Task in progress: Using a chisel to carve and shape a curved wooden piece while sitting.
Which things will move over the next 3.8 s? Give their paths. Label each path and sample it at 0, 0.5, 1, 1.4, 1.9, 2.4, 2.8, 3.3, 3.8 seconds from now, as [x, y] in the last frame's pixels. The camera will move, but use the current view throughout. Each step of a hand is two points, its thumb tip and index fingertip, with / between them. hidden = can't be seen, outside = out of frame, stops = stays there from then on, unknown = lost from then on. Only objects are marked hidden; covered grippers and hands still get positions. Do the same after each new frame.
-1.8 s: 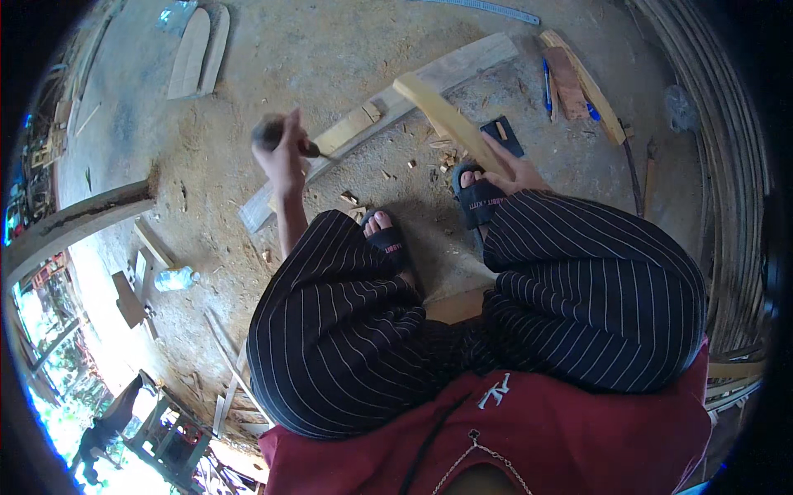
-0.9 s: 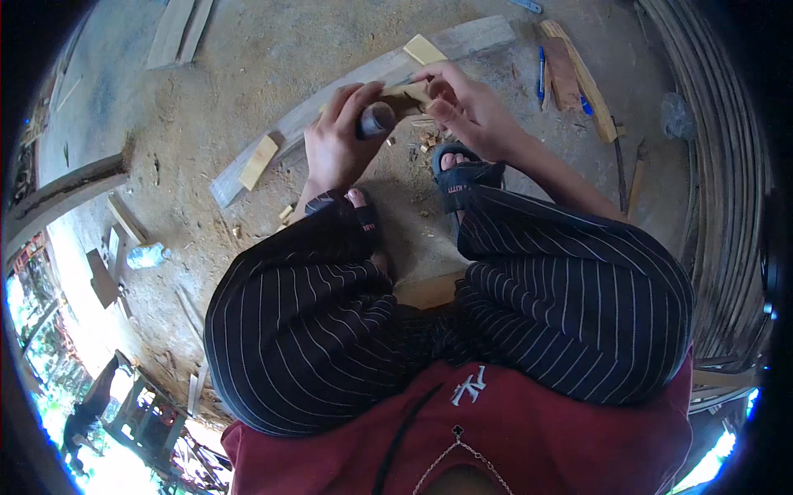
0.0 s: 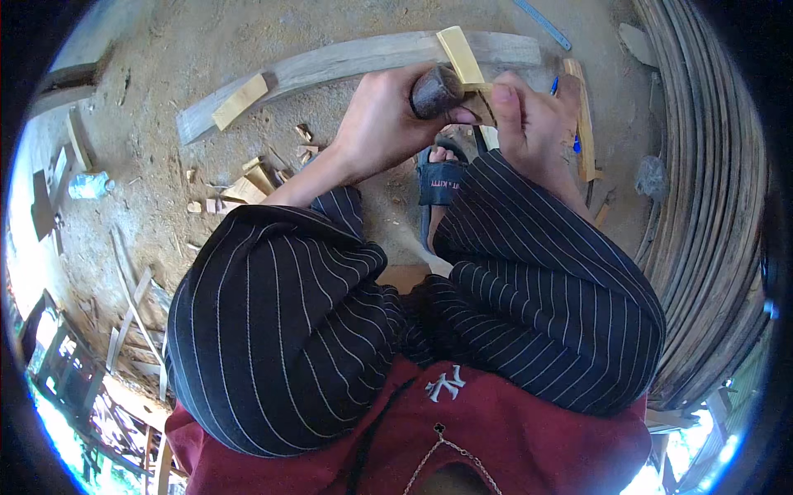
chisel with dark wooden handle: [436, 93] [370, 27] [343, 34] outside outside [386, 3] [376, 2] [376, 8] [390, 5]
long pale wooden stick: [471, 79] [471, 79] [481, 83] [485, 84] [483, 86] [481, 87] [481, 89] [658, 4] hidden
short notched wooden piece: [473, 101] [381, 36] [397, 46] stops
left hand: [459, 116]/[445, 91] [384, 44]/[366, 32] [388, 17]/[370, 17] outside outside outside outside outside [417, 7]/outside
right hand: [483, 88]/[485, 96] [490, 129]/[508, 114] [480, 146]/[502, 135] [480, 146]/[500, 137] [480, 148]/[500, 139] [482, 151]/[502, 141] [482, 149]/[502, 139] [577, 96]/[605, 64] [599, 115]/[647, 36]

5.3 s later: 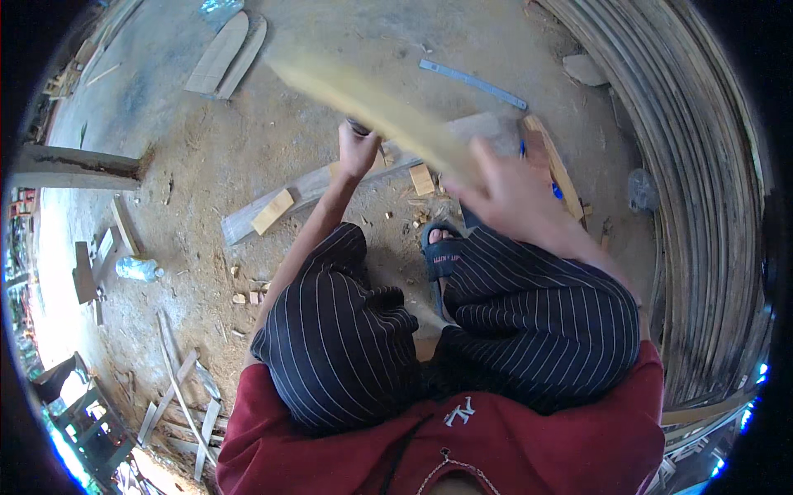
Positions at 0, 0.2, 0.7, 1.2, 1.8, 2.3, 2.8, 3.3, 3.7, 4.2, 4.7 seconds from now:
chisel with dark wooden handle: [363, 131] [369, 130] [367, 130] [368, 130] [366, 129] [364, 127] [365, 125] [365, 127] [369, 127] [368, 128] [343, 129]
long pale wooden stick: [382, 114] [443, 63] [388, 114] [494, 61] [400, 75] [499, 76] [387, 113] [448, 86] [396, 113] [491, 92] [456, 108]
left hand: [384, 122]/[385, 117] [385, 120]/[388, 117] [388, 123]/[390, 120] [386, 124]/[389, 122] [380, 120]/[385, 119] [377, 120]/[381, 119] [381, 120]/[383, 118] [382, 121]/[385, 117] [385, 120]/[388, 117] [384, 122]/[387, 121] [358, 118]/[358, 111]
right hand: [461, 178]/[482, 138] [466, 164]/[487, 138] [453, 170]/[476, 140] [483, 155]/[493, 122] [466, 175]/[488, 157] [471, 158]/[487, 135] [451, 172]/[477, 147] [457, 160]/[481, 123] [463, 165]/[480, 137] [482, 164]/[498, 122] [485, 186]/[489, 167]

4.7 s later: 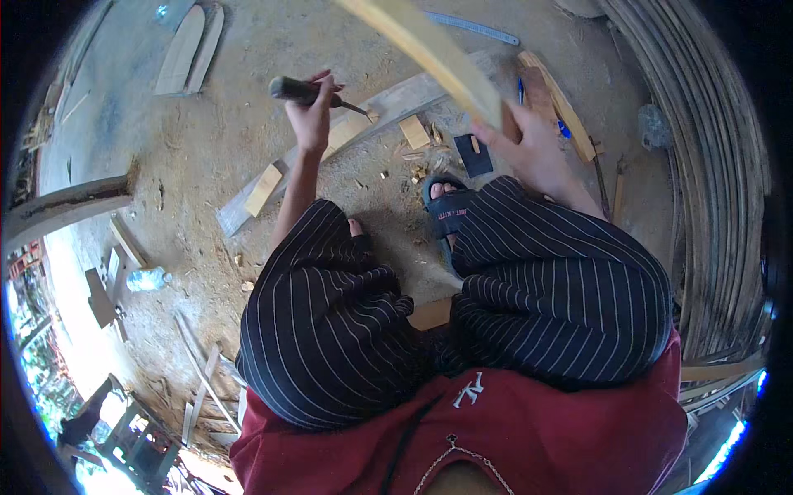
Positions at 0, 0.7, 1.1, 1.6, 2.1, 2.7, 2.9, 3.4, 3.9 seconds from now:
chisel with dark wooden handle: [315, 95] [316, 95] [323, 102] [337, 96] [338, 87] [338, 89] stops
long pale wooden stick: [431, 49] [443, 91] [447, 90] [497, 39] [329, 39] outside [352, 35] outside [350, 70]
left hand: [328, 80]/[328, 73] [292, 68]/[298, 82] [305, 75]/[309, 88] [349, 75]/[347, 86] [361, 76]/[356, 88] stops
right hand: [478, 134]/[482, 111] [480, 157]/[495, 148] [483, 157]/[498, 148] [508, 125]/[514, 95] [478, 128]/[485, 89] [461, 117]/[475, 84] [463, 119]/[481, 93] [462, 107]/[480, 80] [461, 141]/[483, 107]

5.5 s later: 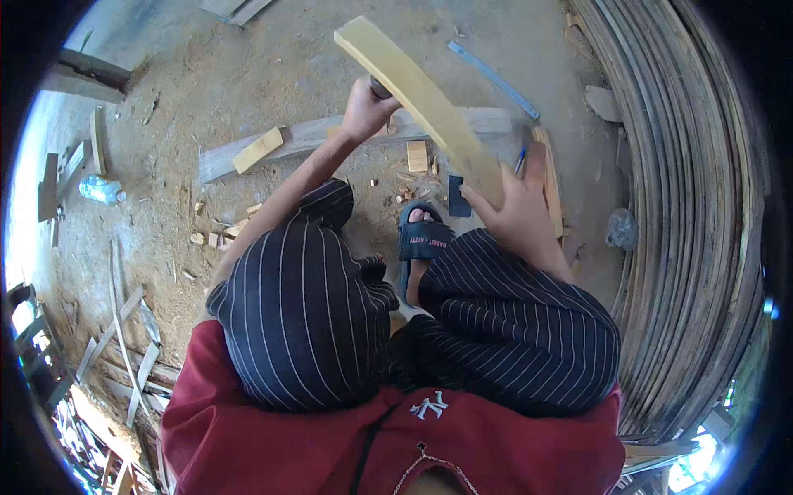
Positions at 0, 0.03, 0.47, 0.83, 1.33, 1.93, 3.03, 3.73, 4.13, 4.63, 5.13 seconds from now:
chisel with dark wooden handle: [380, 92] [383, 91] [383, 90] [387, 90] [386, 90] [381, 95] [351, 88] [321, 109] [315, 122] [323, 107] [337, 137]
long pale wooden stick: [421, 101] [425, 98] [490, 68] [545, 60] [427, 94] [419, 98] [433, 168] [429, 167] [429, 166] [433, 172] [434, 181]
left hand: [409, 92]/[405, 92] [407, 88]/[401, 92] [406, 91]/[398, 97] [410, 95]/[403, 97] [410, 92]/[399, 99] [407, 94]/[394, 102] [366, 70]/[363, 83] [298, 89]/[298, 96] [277, 106]/[282, 116] [323, 90]/[316, 93] [350, 125]/[346, 128]
right hand: [483, 193]/[509, 171] [485, 195]/[511, 175] [487, 187]/[509, 169] [499, 176]/[511, 164] [482, 188]/[504, 171] [482, 190]/[501, 172] [455, 223]/[472, 224] [451, 224]/[471, 223] [450, 222]/[468, 220] [454, 226]/[475, 224] [457, 236]/[477, 232]

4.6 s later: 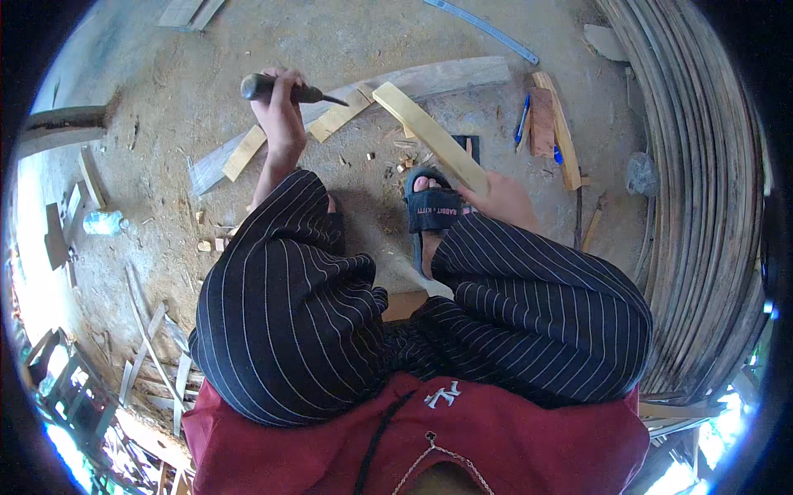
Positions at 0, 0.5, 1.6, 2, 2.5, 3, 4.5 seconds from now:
chisel with dark wooden handle: [292, 92] [314, 120] [320, 89] [317, 89] [329, 76] [335, 70] [342, 71]
long pale wooden stick: [431, 135] [433, 144] [438, 134] [436, 135] [439, 134] [383, 64] outside
left hand: [288, 74]/[281, 80] [325, 105]/[322, 108] [338, 78]/[334, 79] [335, 81]/[333, 81] [351, 69]/[346, 72] [364, 57]/[356, 64] [366, 68]/[361, 68]
right hand: [462, 191]/[485, 185] [466, 202]/[489, 193] [470, 193]/[491, 187] [467, 193]/[492, 190] [473, 188]/[494, 183] [484, 153]/[501, 99] [472, 154]/[496, 113]

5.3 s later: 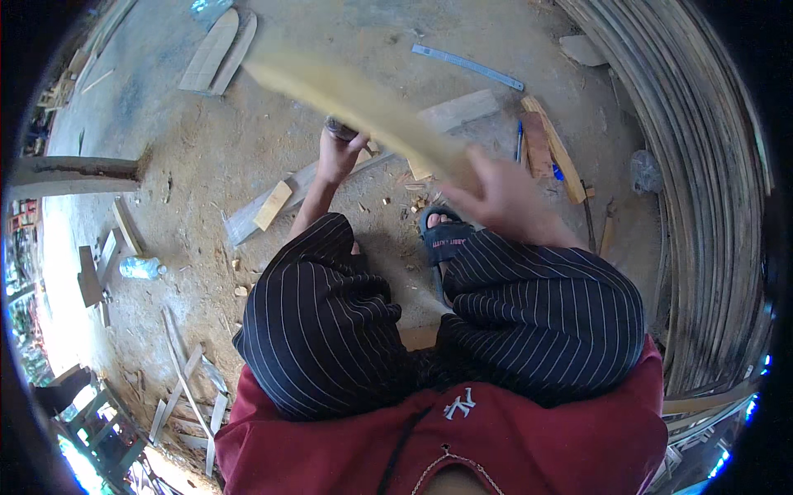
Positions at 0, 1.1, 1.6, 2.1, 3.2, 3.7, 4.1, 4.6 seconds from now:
long pale wooden stick: [362, 106] [379, 121] [400, 66] [370, 97] [390, 71] [429, 92] [422, 96] [383, 81]
right hand: [452, 191]/[470, 163] [448, 183]/[471, 160] [448, 179]/[461, 155] [451, 176]/[473, 156] [438, 184]/[460, 159] [470, 167]/[486, 157] [465, 181]/[482, 168] [468, 172]/[480, 138]

